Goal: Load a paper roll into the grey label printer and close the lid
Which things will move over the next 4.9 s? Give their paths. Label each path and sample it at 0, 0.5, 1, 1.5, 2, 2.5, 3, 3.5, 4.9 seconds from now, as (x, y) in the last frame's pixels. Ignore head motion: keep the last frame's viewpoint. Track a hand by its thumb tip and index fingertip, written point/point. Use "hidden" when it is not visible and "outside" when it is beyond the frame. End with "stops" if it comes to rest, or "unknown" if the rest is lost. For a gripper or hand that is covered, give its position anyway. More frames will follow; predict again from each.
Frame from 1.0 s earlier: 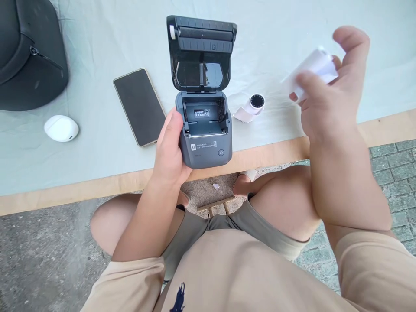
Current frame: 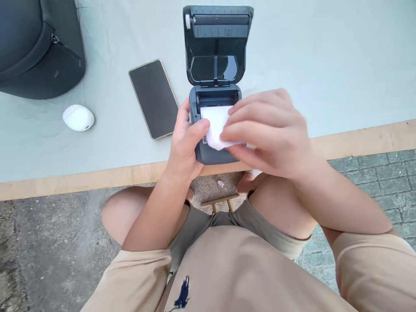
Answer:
grey label printer: (216, 120) (220, 118) (222, 118) (223, 128) (229, 124) (235, 125) (231, 127) stops
thin paper roll with wide black core: (266, 111) (266, 111) (266, 111) (266, 111) (266, 111) (266, 111) (266, 111) (266, 111) (284, 84)
thick paper roll with narrow core: (217, 121) (223, 121) (228, 141) (229, 160) (236, 152) (241, 122) (235, 125) (360, 53) hidden
left hand: (207, 115)/(203, 96) (226, 126)/(211, 99) (231, 137)/(207, 95) (219, 127)/(217, 108) (193, 100)/(221, 103) (218, 116)/(226, 99) (217, 120)/(227, 102) (208, 113)/(222, 101) (218, 113)/(223, 98)
right hand: (228, 141)/(228, 140) (243, 124)/(244, 93) (244, 124)/(245, 119) (240, 134)/(235, 111) (249, 133)/(240, 109) (295, 88)/(283, 81) (239, 122)/(233, 112) (357, 30)/(339, 18) (303, 78)/(285, 67)

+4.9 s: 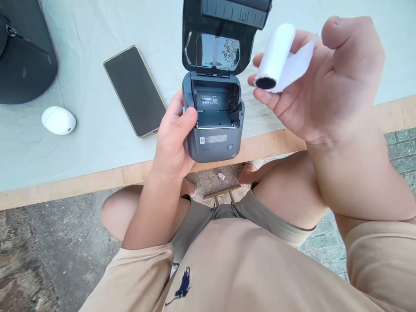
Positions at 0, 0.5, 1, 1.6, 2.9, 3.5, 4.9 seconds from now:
thin paper roll with wide black core: (274, 59) (218, 98) (214, 109) (218, 117) (220, 150) (221, 148) (223, 120)
left hand: (198, 102)/(205, 83) (194, 103)/(205, 89) (191, 100)/(209, 91) (218, 138)/(202, 88) (208, 118)/(208, 91) (180, 94)/(211, 95) (195, 103)/(212, 91)
right hand: (298, 50)/(276, 39) (234, 106)/(221, 96) (227, 112)/(226, 115) (260, 85)/outside (229, 125)/(219, 86) (239, 105)/(224, 81) (230, 126)/(222, 108)

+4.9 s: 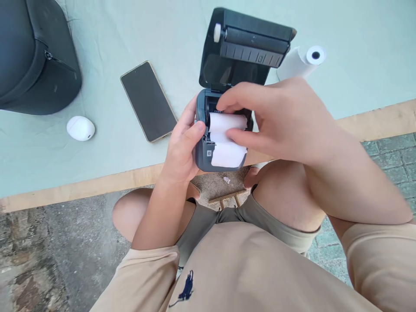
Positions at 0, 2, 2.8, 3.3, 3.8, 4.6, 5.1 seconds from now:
thin paper roll with wide black core: (228, 126) hidden hidden (263, 102) stops
thick paper roll with narrow core: (303, 62) (276, 93) (217, 124) (224, 126) (226, 148) (225, 154) (226, 155)
left hand: (202, 112)/(217, 99) (199, 104)/(211, 92) (216, 127)/(210, 100) (225, 134)/(211, 97) (224, 146)/(210, 101) (209, 125)/(215, 104) (184, 103)/(213, 107)
right hand: (234, 131)/(226, 115) (246, 119)/(248, 25) (220, 157)/(229, 150) (241, 118)/(245, 106) (239, 124)/(233, 120) (231, 128)/(224, 104) (237, 123)/(229, 100)

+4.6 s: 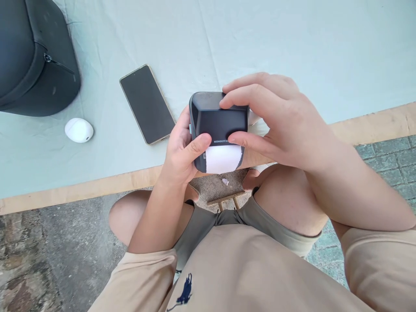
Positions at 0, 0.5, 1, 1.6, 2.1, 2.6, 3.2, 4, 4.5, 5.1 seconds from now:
grey label printer: (219, 129) (221, 130) (222, 121) (220, 128) stops
thin paper roll with wide black core: (260, 107) (260, 107) (260, 107) (260, 107) (260, 107) (260, 107) (260, 107) (237, 110) (221, 112) (222, 129)
thick paper roll with narrow core: (223, 158) (223, 158) (222, 134) (221, 123) (348, 59) hidden hidden hidden (293, 76) (293, 76)
left hand: (206, 129)/(212, 109) (182, 107)/(211, 112) (188, 107)/(210, 99) (199, 115)/(215, 111) (198, 115)/(214, 107) (201, 113)/(218, 105) (199, 114)/(217, 102) (200, 112)/(215, 106) (199, 114)/(215, 110) (221, 140)/(213, 110)
right hand: (228, 132)/(221, 109) (234, 128)/(226, 105) (246, 112)/(248, 88) (236, 116)/(228, 113) (278, 67)/(272, 55) unknown

